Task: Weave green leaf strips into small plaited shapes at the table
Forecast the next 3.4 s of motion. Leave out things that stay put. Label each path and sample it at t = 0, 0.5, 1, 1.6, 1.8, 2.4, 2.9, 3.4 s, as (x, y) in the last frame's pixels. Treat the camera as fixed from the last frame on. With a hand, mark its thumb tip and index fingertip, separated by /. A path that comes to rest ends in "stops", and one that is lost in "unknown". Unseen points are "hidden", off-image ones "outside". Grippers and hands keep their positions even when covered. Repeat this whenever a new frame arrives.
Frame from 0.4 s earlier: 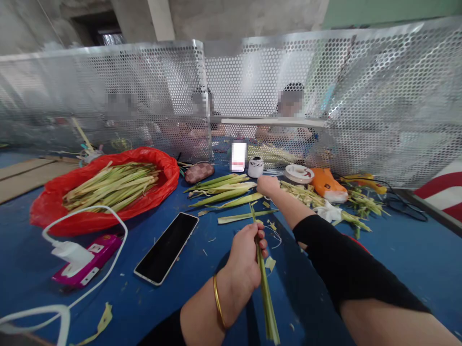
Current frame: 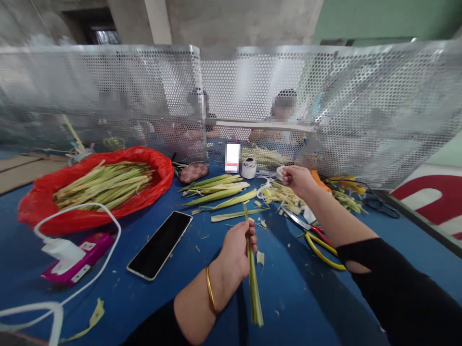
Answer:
bundle of green leaf strips: (252, 267) (252, 263) (253, 267) (248, 254) (251, 254) (284, 267) (298, 273) (284, 255)
tangle of white string: (266, 187) (290, 223) (315, 266) (379, 272) (371, 280) (449, 325) (394, 288) (391, 297)
left hand: (250, 222)/(253, 224) (257, 222)/(261, 226) (267, 224)/(271, 234) (272, 216)/(271, 224) (276, 219)/(276, 227) (321, 246)/(313, 248) (352, 257)/(340, 251) (323, 239)/(311, 244)
right hand: (278, 166)/(278, 170) (328, 234)/(324, 235) outside outside outside (339, 252)/(339, 258) (366, 250)/(365, 260) (392, 280)/(376, 272)

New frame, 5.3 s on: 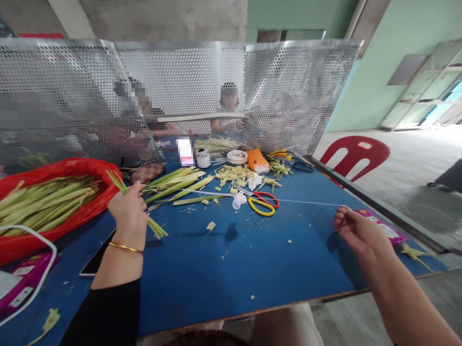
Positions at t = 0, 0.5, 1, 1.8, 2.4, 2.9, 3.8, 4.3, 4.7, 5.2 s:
bundle of green leaf strips: (137, 207) (144, 204) (218, 219) (210, 201) (206, 206) (204, 199) (205, 199) (205, 199) (202, 196) (210, 198)
tangle of white string: (239, 200) (233, 215) (240, 220) (214, 212) (207, 222) hidden hidden hidden (202, 211) (214, 205)
scissors with red and yellow handles: (259, 201) (259, 201) (259, 201) (259, 201) (253, 199) (266, 213) (231, 244) (234, 241) (254, 204) (251, 200)
left hand: (140, 179)/(142, 189) (166, 183)/(155, 181) (245, 219)/(244, 215) (219, 208)/(216, 213) (213, 214)/(209, 219) (215, 205)/(213, 211) (215, 204)/(211, 209) (213, 203)/(209, 208) (211, 201)/(211, 203) (219, 200)/(219, 200)
right hand: (340, 205)/(344, 209) (343, 203)/(344, 207) (372, 192)/(366, 193) (378, 194)/(376, 205) (257, 199)/(258, 194) (264, 215)/(261, 211) (248, 222)/(224, 237) (241, 221)/(228, 232) (258, 208)/(254, 198) (212, 211)/(213, 210)

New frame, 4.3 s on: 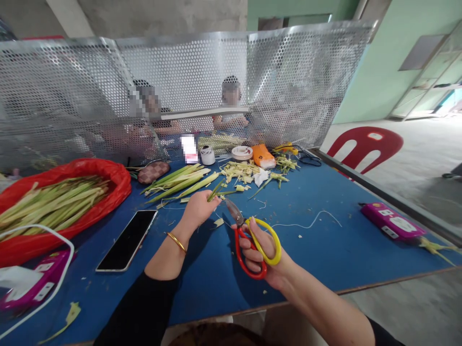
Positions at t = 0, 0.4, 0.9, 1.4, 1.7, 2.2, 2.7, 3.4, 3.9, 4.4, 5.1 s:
bundle of green leaf strips: (212, 195) (209, 192) (217, 194) (218, 197) (237, 215) (239, 200) (240, 208) (215, 224) (215, 230) (214, 228) (220, 226)
tangle of white string: hidden (211, 207) (223, 201) (259, 175) stops
single length of white string: (307, 226) (307, 226) (307, 226) (307, 226) (268, 229) (247, 222) (266, 227) (258, 222) (245, 207) (250, 224) (254, 225)
scissors with red and yellow handles: (248, 236) (263, 199) (261, 195) stops
left hand: (220, 199)/(216, 205) (219, 198)/(219, 199) (226, 196)/(226, 196) (232, 204)/(223, 209) (248, 223)/(236, 225) (243, 203)/(238, 218) (242, 200)/(244, 222) (232, 197)/(235, 206) (235, 198)/(237, 208) (232, 195)/(233, 206) (236, 198)/(239, 208)
right hand: (250, 217)/(237, 228) (265, 204)/(262, 194) (219, 207)/(221, 206) (267, 176)/(268, 174) (277, 225)/(275, 224) (258, 215)/(256, 208) (244, 204)/(248, 208) (259, 220)/(261, 221) (249, 205)/(255, 209) (238, 208)/(237, 205) (243, 210)/(242, 209)

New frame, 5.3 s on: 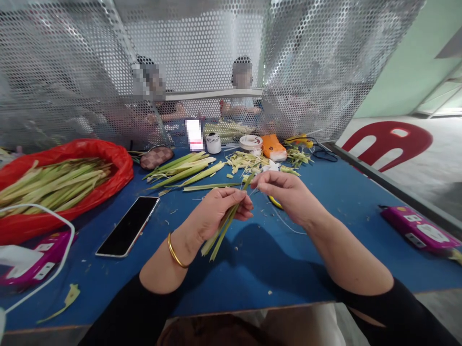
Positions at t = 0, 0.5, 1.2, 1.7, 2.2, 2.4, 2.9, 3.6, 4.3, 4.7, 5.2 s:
bundle of green leaf strips: (227, 221) (219, 216) (224, 218) (221, 220) (218, 225) (217, 221) (218, 220) (217, 220) (229, 224) (232, 225) (233, 225)
single length of white string: (278, 216) (277, 213) (268, 221) (259, 215) (247, 201) (242, 196) (243, 195) (252, 189) (270, 218) (271, 219) (276, 223)
left hand: (248, 192)/(250, 204) (238, 185)/(241, 194) (246, 189)/(251, 197) (242, 188)/(245, 194) (248, 194)/(244, 202) (247, 198)/(242, 202) (240, 195)/(237, 196) (239, 185)/(242, 193) (253, 196)/(256, 207) (252, 200)/(255, 206) (254, 201)/(254, 207)
right hand: (259, 185)/(262, 189) (273, 170)/(274, 173) (249, 193)/(244, 183) (251, 195)/(244, 180) (250, 195)/(245, 175) (248, 197)/(242, 177) (248, 195)/(241, 190) (256, 186)/(258, 192) (249, 193)/(247, 194) (249, 193)/(247, 196) (254, 199)/(241, 187)

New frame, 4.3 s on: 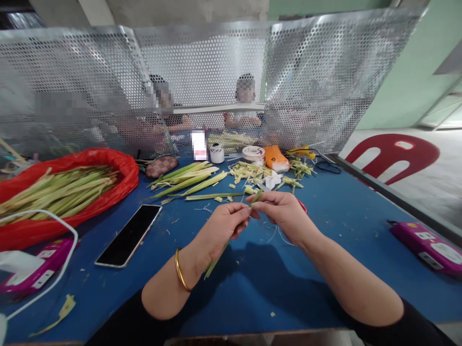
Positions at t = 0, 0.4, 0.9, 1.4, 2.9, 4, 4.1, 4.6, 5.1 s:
bundle of green leaf strips: (231, 235) (234, 237) (235, 237) (238, 203) (214, 215) (249, 203) (241, 205) (237, 204) (217, 220)
single length of white string: (273, 231) (274, 232) (279, 237) (249, 207) (244, 204) (249, 205) (247, 203) (242, 209) (242, 201)
left hand: (255, 208)/(258, 219) (255, 212)/(258, 218) (256, 213)/(257, 219) (244, 205)/(248, 206) (238, 201)/(241, 206) (249, 208)/(249, 211) (245, 204)/(245, 206) (241, 203)/(243, 207) (241, 207)/(244, 212)
right hand: (252, 205)/(249, 205) (251, 204)/(250, 207) (256, 210)/(244, 197) (256, 207)/(258, 215) (251, 213)/(252, 224) (250, 206)/(252, 216) (249, 207)/(250, 217) (248, 217)/(244, 226) (248, 220)/(244, 230)

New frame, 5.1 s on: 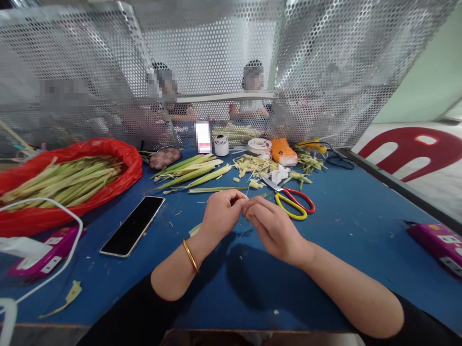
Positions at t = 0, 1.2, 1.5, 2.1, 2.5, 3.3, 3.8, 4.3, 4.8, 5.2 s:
bundle of green leaf strips: (220, 213) (252, 215) (219, 219) (234, 228) (239, 223) (240, 231) (240, 222) (235, 228) (230, 230) (230, 230)
single length of white string: (248, 195) (260, 202) (251, 193) (259, 197) (258, 198) (261, 202) (256, 197) (254, 196) (254, 212) (251, 201)
left hand: (246, 202)/(249, 206) (254, 214)/(253, 218) (241, 190)/(242, 193) (261, 202)/(259, 204) (258, 199)/(258, 202) (263, 200)/(262, 205) (258, 199)/(257, 200) (256, 196)/(256, 201) (253, 194)/(251, 200) (253, 194)/(251, 201)
right hand: (253, 215)/(249, 226) (269, 187)/(270, 197) (268, 199)/(272, 210) (262, 191)/(267, 199) (264, 191)/(267, 195) (265, 193)/(264, 192) (261, 193)/(262, 197) (262, 194)/(260, 190) (251, 200)/(255, 211) (251, 200)/(253, 208)

